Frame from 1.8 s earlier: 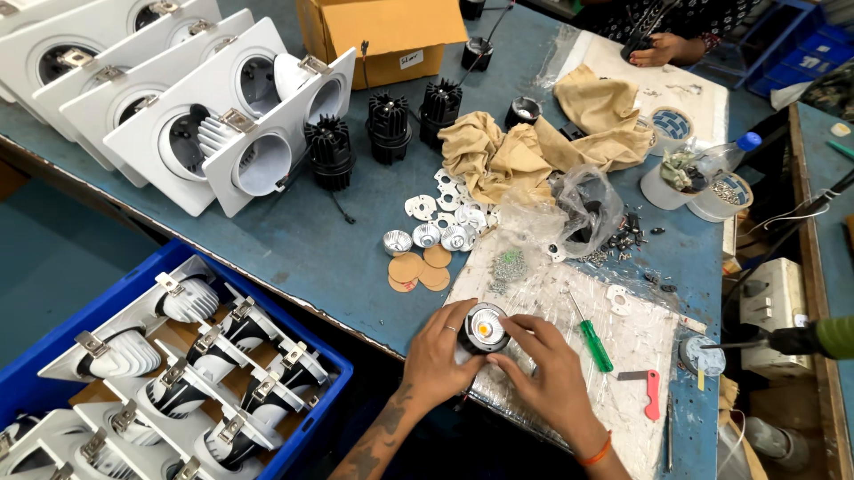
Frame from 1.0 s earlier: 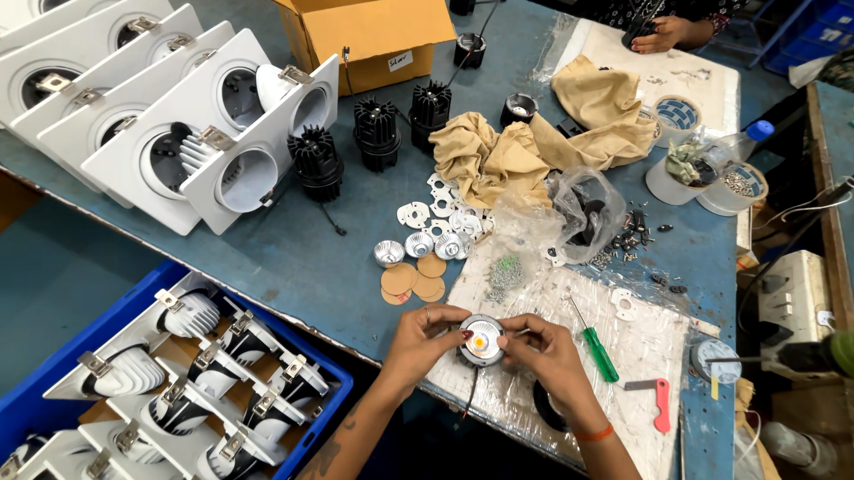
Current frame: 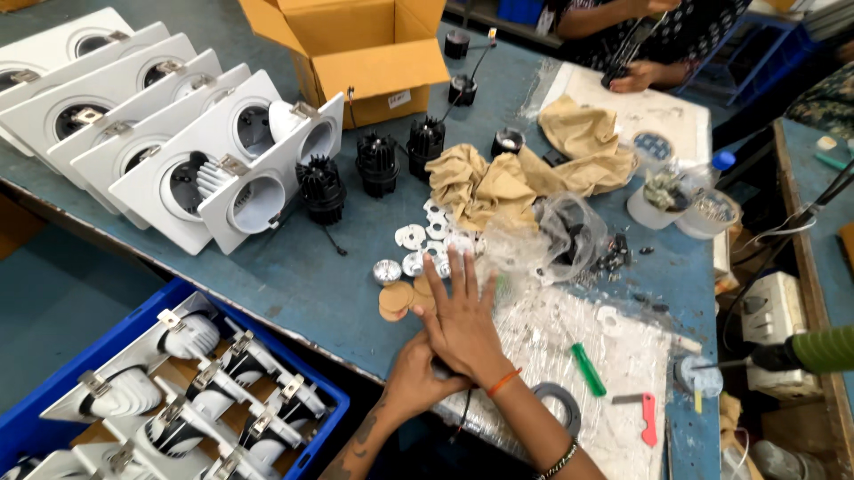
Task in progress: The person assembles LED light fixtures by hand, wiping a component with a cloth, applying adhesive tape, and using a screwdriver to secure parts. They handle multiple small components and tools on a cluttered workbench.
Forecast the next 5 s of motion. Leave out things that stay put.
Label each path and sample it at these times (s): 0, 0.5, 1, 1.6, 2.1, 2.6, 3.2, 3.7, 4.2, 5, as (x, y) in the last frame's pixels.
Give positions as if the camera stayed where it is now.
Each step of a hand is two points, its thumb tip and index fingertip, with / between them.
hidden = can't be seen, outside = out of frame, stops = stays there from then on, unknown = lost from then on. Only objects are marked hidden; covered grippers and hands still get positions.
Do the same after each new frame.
round black LED module with yellow chip: (443, 365) (452, 361) (460, 357) stops
brown paper-covered disc: (394, 297) (394, 297) (394, 297) (388, 304) (434, 349) (475, 376) hidden hidden (492, 351) (524, 362)
red-handled blade knife: (649, 416) (649, 416) (649, 416) (649, 416) (649, 416) (648, 406) (641, 398) (634, 390) (565, 358) (554, 376)
left hand: (475, 386)/(460, 327) (475, 384)/(461, 332) (429, 342)/(419, 303) (401, 312)/(379, 289) (442, 348)/(445, 324) (474, 370)/(490, 362) unknown
right hand: (413, 308)/(417, 261) (425, 315)/(435, 272) (603, 364)/(605, 348) (701, 446)/(706, 437) (651, 424)/(678, 405) (664, 419)/(671, 407) (658, 425)/(655, 404) (648, 420)/(652, 407) (586, 371)/(572, 371) (559, 374)/(559, 368)

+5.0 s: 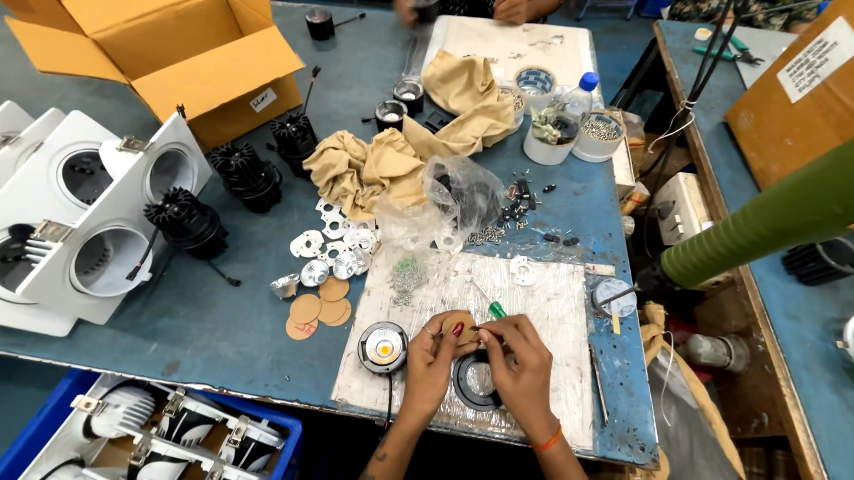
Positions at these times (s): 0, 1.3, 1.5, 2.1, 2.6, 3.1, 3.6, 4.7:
red-handled blade knife: (486, 335) (517, 354) stops
left hand: (454, 326)/(464, 314) (461, 336)/(468, 323) (461, 337)/(466, 327) (459, 335)/(462, 330) stops

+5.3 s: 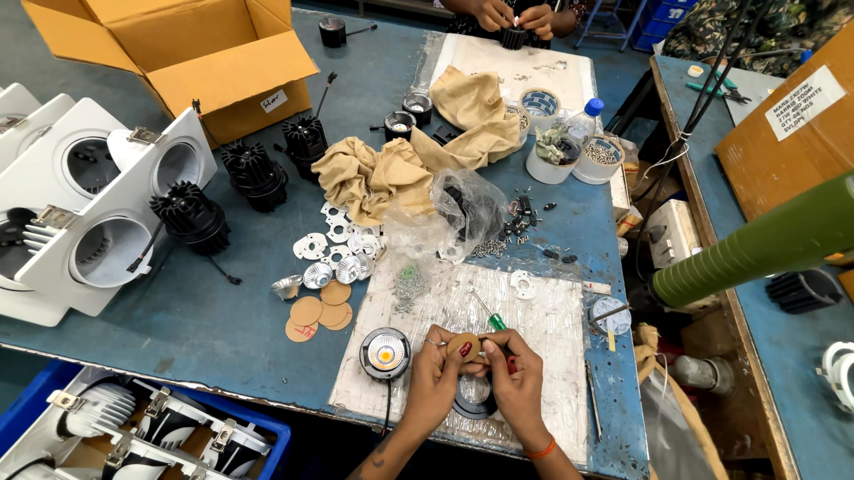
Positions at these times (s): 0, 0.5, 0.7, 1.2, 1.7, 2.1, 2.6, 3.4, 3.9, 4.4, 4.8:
left hand: (464, 345)/(464, 345) (460, 343)/(462, 340) (460, 344)/(461, 342) (465, 345)/(464, 344) (462, 345)/(464, 345) (456, 342)/(462, 338) (462, 343)/(467, 344) (461, 345)/(465, 344) (458, 346)/(463, 343) (453, 341)/(464, 337) (460, 345)/(471, 325)
right hand: (487, 343)/(479, 343) (487, 340)/(480, 337) (485, 339)/(479, 336) (486, 342)/(479, 340) (485, 344)/(478, 340) (490, 347)/(483, 336) (489, 350)/(484, 347) (485, 351)/(485, 352) (482, 352)/(480, 353) (497, 341)/(497, 337) (488, 343)/(491, 332)

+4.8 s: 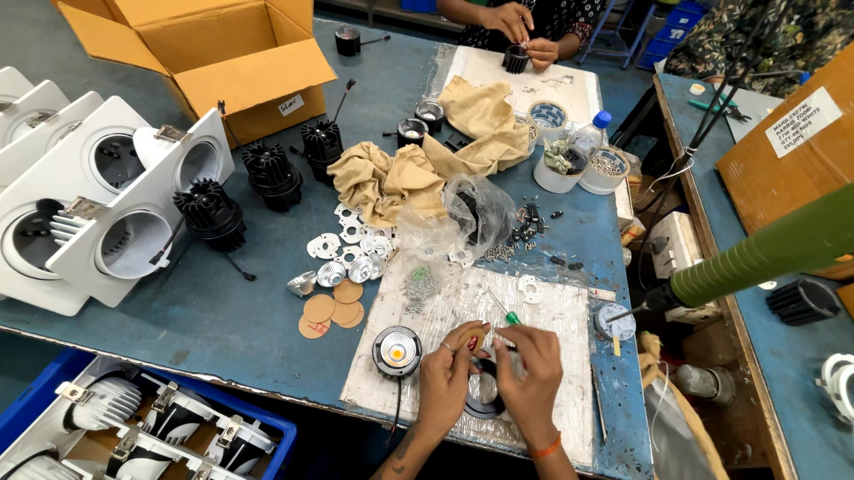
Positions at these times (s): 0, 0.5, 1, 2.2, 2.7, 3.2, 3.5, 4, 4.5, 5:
brown paper-covered disc: (471, 344) (481, 347) (484, 343) (488, 349) (494, 351) (496, 348) (493, 349) (491, 349) (493, 349) (483, 344)
red-handled blade knife: (515, 357) (520, 362) hidden (518, 364) (520, 367) (527, 376) (526, 360) stops
round brown backing paper: hidden hidden hidden hidden hidden hidden hidden (501, 367) (502, 376) (502, 429)
left hand: (469, 342)/(480, 323) (477, 349)/(488, 320) (475, 355)/(488, 327) (483, 350)/(491, 328) (496, 372)/(504, 328) (494, 364)/(501, 333) (488, 358)/(497, 330) (487, 360)/(495, 331) (488, 360)/(498, 330) (479, 347)/(493, 323)
right hand: (497, 341)/(500, 330) (493, 343)/(495, 337) (493, 347)/(503, 337) (496, 341)/(501, 335) (505, 347)/(504, 340) (511, 356)/(511, 348) (513, 367)/(513, 360) (514, 382)/(517, 376) (513, 395)/(514, 388) (518, 420)/(517, 413)

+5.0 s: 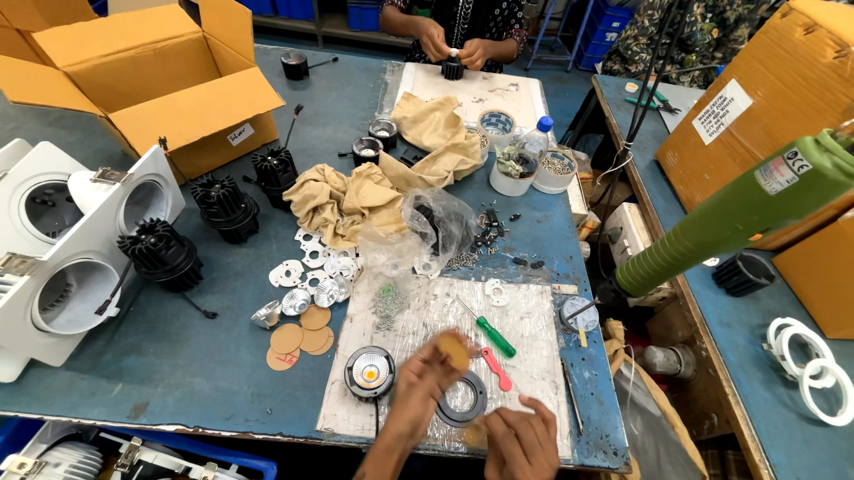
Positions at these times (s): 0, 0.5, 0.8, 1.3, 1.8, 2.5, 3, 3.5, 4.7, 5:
brown paper-covered disc: (451, 352) (449, 351) (449, 351) (453, 352) (461, 358) (452, 352) (441, 348) (434, 340) (443, 344) (443, 345)
red-handled blade knife: (495, 368) (495, 368) (495, 368) (495, 368) (495, 368) (495, 368) (503, 383) (488, 359) (492, 351) (491, 352)
round brown backing paper: (476, 435) (622, 410) (650, 431) hidden hidden hidden hidden hidden hidden hidden
left hand: (447, 356)/(458, 331) (445, 357)/(451, 330) (445, 355)/(450, 330) (451, 361)/(452, 330) (456, 368)/(460, 344) (449, 366)/(447, 328) (434, 348)/(442, 324) (420, 335)/(436, 318) (439, 344)/(451, 336) (439, 346)/(451, 336)
right hand: (491, 423)/(489, 416) (623, 420)/(640, 406) (659, 437)/(660, 430) (677, 435)/(675, 422) (488, 370)/(486, 356) (489, 343)/(476, 324) (481, 359)/(483, 349) (485, 332)/(465, 310) (468, 335)/(461, 329) (467, 336)/(461, 329)

